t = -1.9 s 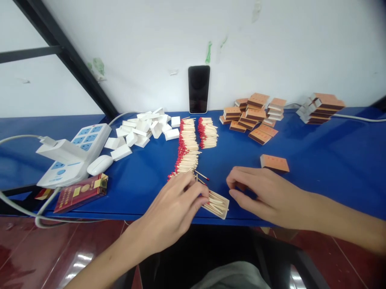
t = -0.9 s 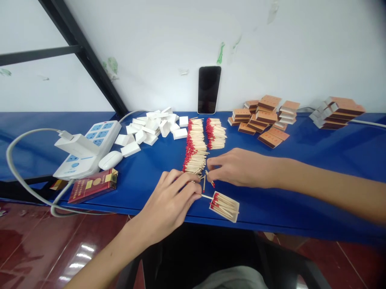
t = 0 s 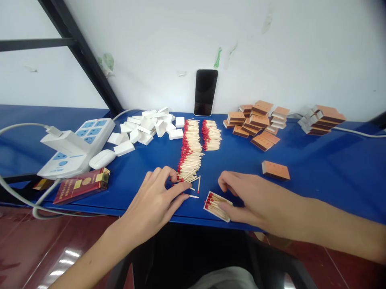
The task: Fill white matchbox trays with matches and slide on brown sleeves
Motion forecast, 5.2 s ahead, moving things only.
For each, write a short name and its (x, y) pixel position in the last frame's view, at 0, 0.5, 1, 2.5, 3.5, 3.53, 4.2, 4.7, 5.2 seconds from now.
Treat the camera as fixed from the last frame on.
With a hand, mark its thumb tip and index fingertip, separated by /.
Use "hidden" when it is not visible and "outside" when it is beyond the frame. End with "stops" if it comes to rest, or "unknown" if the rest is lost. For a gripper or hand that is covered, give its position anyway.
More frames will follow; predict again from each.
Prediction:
white matchbox tray: (218, 206) (216, 199) (215, 204) (215, 204) (215, 204) (215, 204) (218, 198) (217, 201) (219, 204)
left hand: (184, 194)/(190, 187) (180, 195)/(184, 198) (184, 196)/(184, 200) (167, 190)/(166, 194) (172, 193)/(172, 198) (173, 194)/(173, 199) (208, 198)/(208, 191) (211, 200)/(217, 192) (219, 206)/(218, 194)
right hand: (217, 206)/(225, 200) (219, 203)/(208, 191) (201, 182)/(203, 185) (195, 188)/(200, 191) (189, 187)/(187, 191) (191, 186)/(190, 190) (236, 211)/(215, 185) (223, 211)/(211, 194) (220, 203)/(218, 201)

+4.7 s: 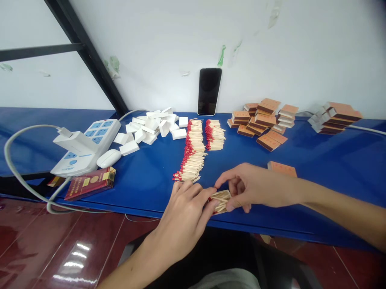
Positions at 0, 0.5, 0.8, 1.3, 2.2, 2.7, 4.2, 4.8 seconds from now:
brown matchbox sleeve: (282, 169) (282, 169) (282, 169) (282, 164) (243, 204) (232, 204) (329, 137) (329, 137)
white matchbox tray: hidden hidden hidden hidden hidden hidden (159, 131) (181, 204)
brown matchbox sleeve: (268, 142) (268, 142) (268, 142) (268, 142) (268, 142) (268, 142) (272, 144) (277, 166)
left hand: (214, 200)/(220, 192) (222, 207)/(221, 195) (226, 211)/(220, 191) (216, 207)/(218, 187) (221, 212)/(221, 188) (227, 222)/(236, 192) (164, 128)/(169, 126) (175, 194)/(183, 195)
right hand: (226, 212)/(214, 194) (223, 204)/(222, 201) (220, 197)/(226, 203) (279, 175)/(270, 160) (248, 213)/(237, 191) (240, 214)/(226, 196) (276, 157)/(263, 145) (213, 190)/(203, 182)

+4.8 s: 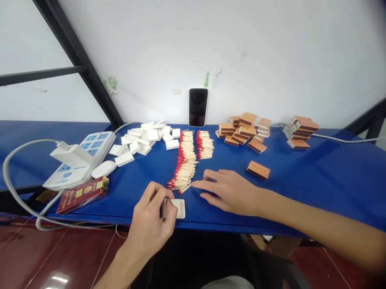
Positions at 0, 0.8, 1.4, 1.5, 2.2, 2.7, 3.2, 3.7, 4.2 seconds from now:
white matchbox tray: (174, 209) (176, 208) (191, 212) (189, 214) (192, 213) stops
red-tipped match: hidden (191, 196) (193, 196) (194, 198) (197, 197) (198, 200) (205, 190) hidden hidden
red-tipped match: hidden hidden (177, 193) (177, 193) (177, 193) (179, 193) (175, 201) hidden hidden
left hand: (169, 200)/(177, 201) (159, 215)/(168, 210) (186, 221)/(185, 207) (183, 221)/(183, 205) (176, 215)/(181, 200) (167, 195)/(172, 191) (168, 197)/(167, 203) (172, 206)/(172, 211) (177, 204)/(177, 208)
right hand: (203, 195)/(195, 188) (199, 194)/(199, 194) (202, 195)/(200, 196) (202, 195)/(201, 197) (205, 195)/(206, 199) (208, 198)/(207, 201) (212, 191)/(214, 193) (203, 194)/(201, 191) (201, 208)/(203, 211)

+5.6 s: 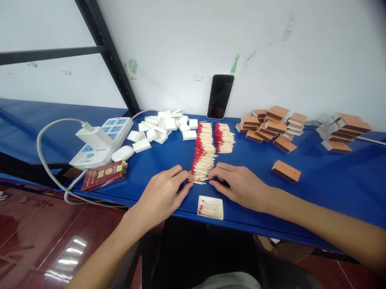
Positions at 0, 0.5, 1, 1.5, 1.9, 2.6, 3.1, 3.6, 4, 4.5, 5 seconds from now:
red-tipped match: hidden (207, 177) (207, 177) (205, 178) (213, 190) hidden hidden hidden hidden hidden hidden
left hand: (190, 183)/(192, 183) (194, 181)/(196, 184) (194, 182)/(194, 183) (197, 186)/(200, 186) (197, 184)/(195, 185) (198, 211)/(199, 195) (188, 192)/(193, 187) (204, 218)/(205, 197) (204, 215)/(207, 209) (187, 197)/(187, 186) (193, 187)/(195, 186)
right hand: (213, 182)/(210, 182) (218, 183)/(219, 186) (222, 178)/(222, 181) (214, 176)/(214, 180) (224, 192)/(225, 195) (217, 219)/(206, 203) (222, 211)/(213, 209) (223, 212)/(214, 214) (215, 195)/(209, 193) (204, 180)/(204, 185) (214, 187)/(215, 190)

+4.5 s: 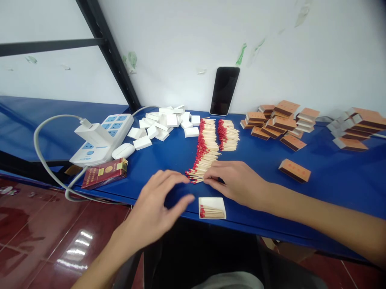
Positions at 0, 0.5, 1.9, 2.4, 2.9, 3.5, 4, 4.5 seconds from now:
left hand: (190, 197)/(190, 185) (196, 187)/(198, 185) (198, 183)/(196, 186) (205, 203)/(205, 205) (201, 207)/(205, 187) (209, 207)/(212, 196) (187, 176)/(191, 175) (188, 185)/(193, 188)
right hand: (208, 179)/(207, 184) (218, 186)/(219, 190) (230, 182)/(230, 184) (231, 200)/(234, 207) (225, 206)/(217, 201) (213, 203)/(215, 210) (204, 178)/(202, 185) (215, 187)/(211, 194)

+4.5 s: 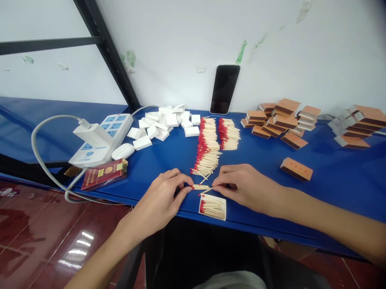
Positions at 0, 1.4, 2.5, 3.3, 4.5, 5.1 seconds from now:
left hand: (190, 185)/(194, 188) (208, 217)/(206, 198) (191, 173)/(192, 174) (190, 197)/(190, 203) (188, 184)/(196, 180) (190, 185)/(191, 190)
right hand: (217, 186)/(213, 194) (227, 204)/(231, 208) (207, 179)/(208, 183) (225, 183)/(220, 185) (223, 201)/(229, 209) (213, 181)/(214, 187)

